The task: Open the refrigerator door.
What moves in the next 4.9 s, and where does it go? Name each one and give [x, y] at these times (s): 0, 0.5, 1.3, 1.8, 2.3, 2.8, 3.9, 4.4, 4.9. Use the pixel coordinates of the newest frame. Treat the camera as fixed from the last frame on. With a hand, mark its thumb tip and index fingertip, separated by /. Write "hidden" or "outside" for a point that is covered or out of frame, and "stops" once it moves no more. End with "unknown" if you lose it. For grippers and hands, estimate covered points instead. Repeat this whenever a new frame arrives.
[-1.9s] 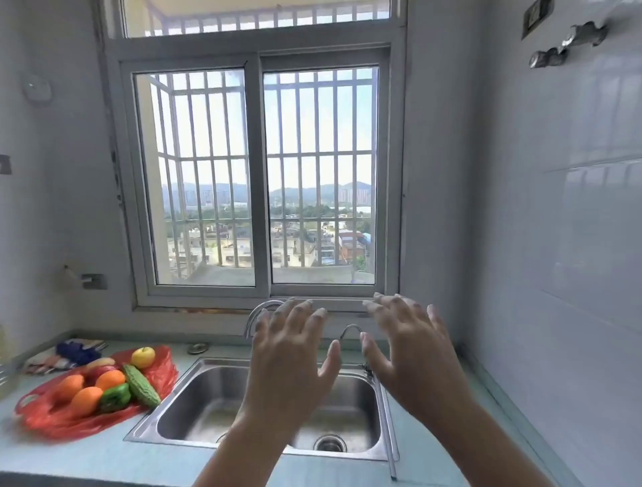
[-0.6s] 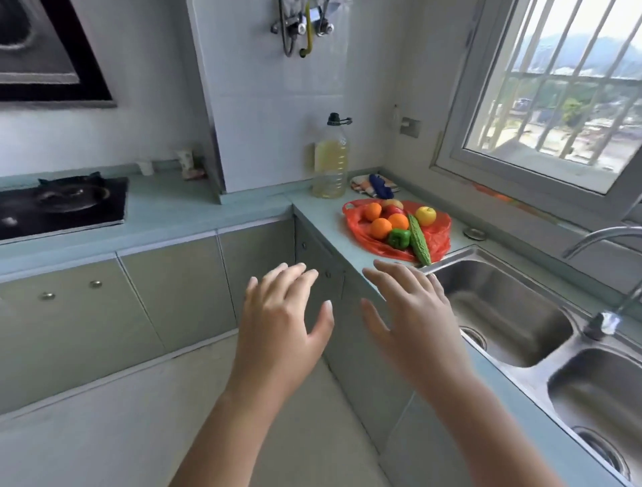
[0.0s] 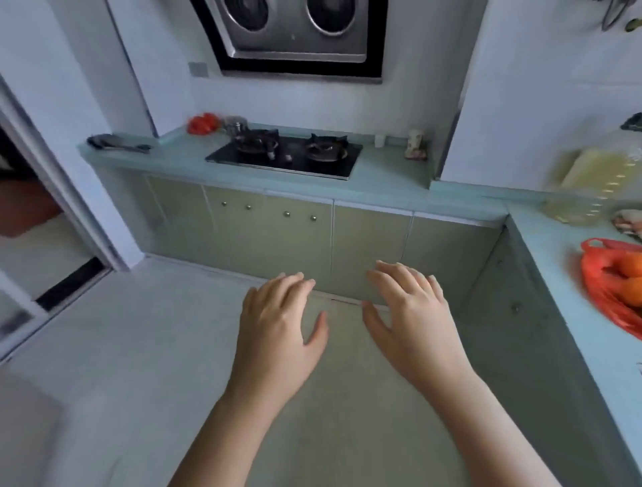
left hand: [320, 311]/[309, 288] [8, 378]/[12, 357] outside unknown
right hand: [368, 300]/[368, 279] [73, 337]/[84, 309] outside outside outside outside outside outside outside

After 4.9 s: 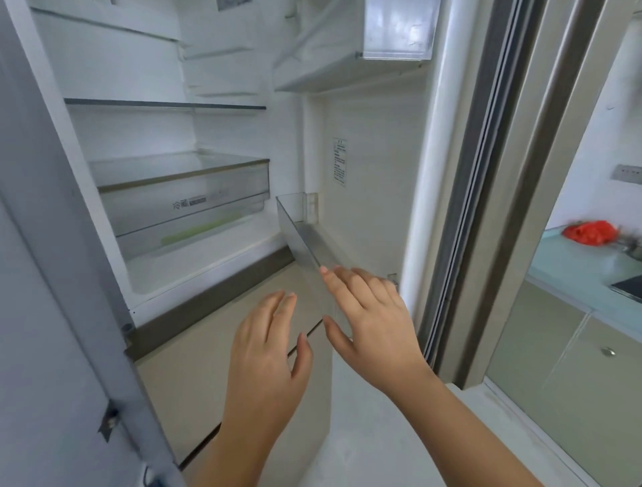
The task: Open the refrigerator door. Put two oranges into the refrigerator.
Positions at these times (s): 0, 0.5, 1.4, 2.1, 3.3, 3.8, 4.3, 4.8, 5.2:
beige upper refrigerator door: [411, 166] [443, 150] [448, 120] [435, 125] hidden hidden hidden hidden hidden
left hand: [300, 330]/[291, 294] [395, 284]/[388, 254] [443, 234]/[436, 223] [447, 235]/[448, 214] outside unknown
right hand: [327, 313]/[327, 268] [433, 285]/[433, 261] [471, 236]/[473, 220] [477, 219]/[475, 205] outside unknown

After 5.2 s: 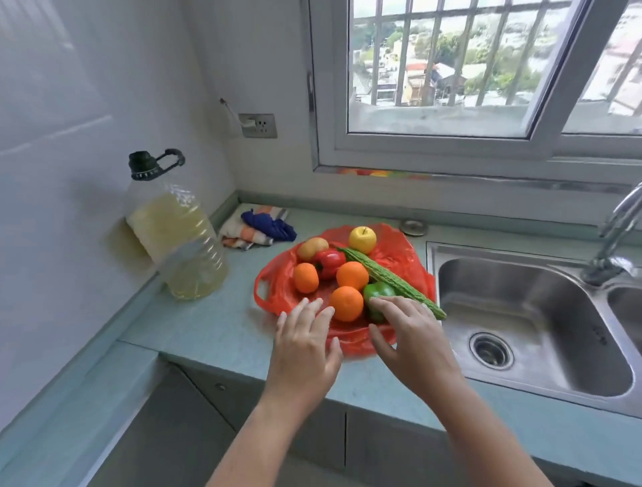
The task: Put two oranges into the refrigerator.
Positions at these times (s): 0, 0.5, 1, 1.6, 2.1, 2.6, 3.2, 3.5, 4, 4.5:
small flattened orange: [306, 278] [306, 278] [306, 278] [306, 275] [309, 264] [410, 268] hidden hidden hidden hidden
large orange: [346, 303] [346, 303] [344, 301] [339, 313] [339, 305] [449, 340] hidden hidden hidden hidden
left hand: [335, 342]/[331, 313] [318, 297]/[314, 280] [313, 288]/[310, 266] [310, 294]/[309, 268] [316, 274]/[311, 250] [417, 286]/[419, 254] unknown
right hand: [368, 325]/[369, 304] [354, 295]/[356, 283] [343, 284]/[351, 277] [331, 296]/[352, 291] [322, 296]/[351, 283] [424, 327]/[471, 321] unknown

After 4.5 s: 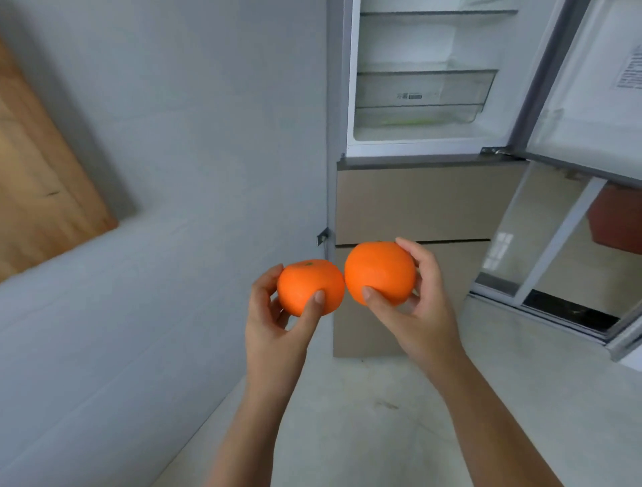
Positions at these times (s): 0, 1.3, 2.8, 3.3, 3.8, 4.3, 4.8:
small flattened orange: [311, 288] [421, 70] [395, 58] [395, 58] [398, 54] [398, 54] hidden
large orange: [380, 273] [455, 67] [423, 55] [421, 55] [424, 50] [424, 50] hidden
left hand: [322, 294]/[292, 267] [428, 70]/[416, 55] [401, 59]/[390, 47] [401, 60]/[387, 44] [399, 61]/[393, 51] [382, 93]/[376, 87] [342, 119]/[331, 115]
right hand: [357, 293]/[397, 239] [443, 76]/[466, 46] [420, 59]/[425, 37] [418, 59]/[425, 37] [421, 51]/[428, 41] [393, 79]/[389, 74] [352, 99]/[344, 98]

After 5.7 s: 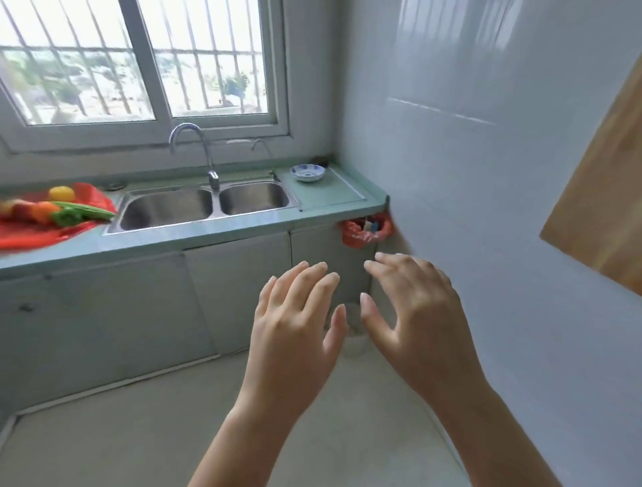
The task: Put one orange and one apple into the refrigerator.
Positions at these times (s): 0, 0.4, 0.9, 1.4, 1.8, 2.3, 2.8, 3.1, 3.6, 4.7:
round orange: [44, 212] [44, 212] [44, 212] [44, 212] [44, 212] [44, 212] [45, 210] [50, 214] [53, 217] [21, 198]
yellow apple: [61, 195] [61, 195] [61, 195] [61, 195] [61, 195] [61, 195] [61, 195] [61, 195] [59, 194] [42, 170]
left hand: [339, 303]/[332, 279] [210, 240]/[202, 228] [57, 210]/[53, 200] [1, 206]/outside [5, 176]/[3, 176] [10, 188]/[14, 191] [38, 201]/[31, 195] [47, 205]/[38, 199] [51, 206]/[42, 200] [18, 187]/[7, 182]
right hand: [368, 290]/[371, 263] [245, 226]/[245, 212] [84, 188]/[90, 179] [24, 187]/[29, 182] [30, 167]/[32, 164] [30, 182]/[35, 180] [48, 187]/[53, 182] [55, 192]/[63, 184] [50, 196]/[62, 185] [27, 172]/[47, 159]

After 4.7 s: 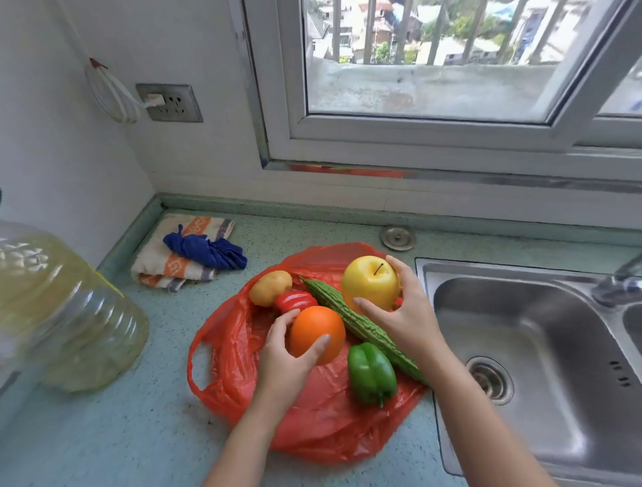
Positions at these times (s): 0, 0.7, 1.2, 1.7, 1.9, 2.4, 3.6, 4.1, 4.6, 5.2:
round orange: [317, 335] [454, 475] hidden hidden hidden hidden hidden hidden hidden hidden
yellow apple: [370, 284] outside hidden hidden hidden hidden hidden hidden hidden hidden
left hand: [328, 334]/[304, 305] outside/[448, 432] unknown
right hand: [353, 301]/[383, 253] outside unknown

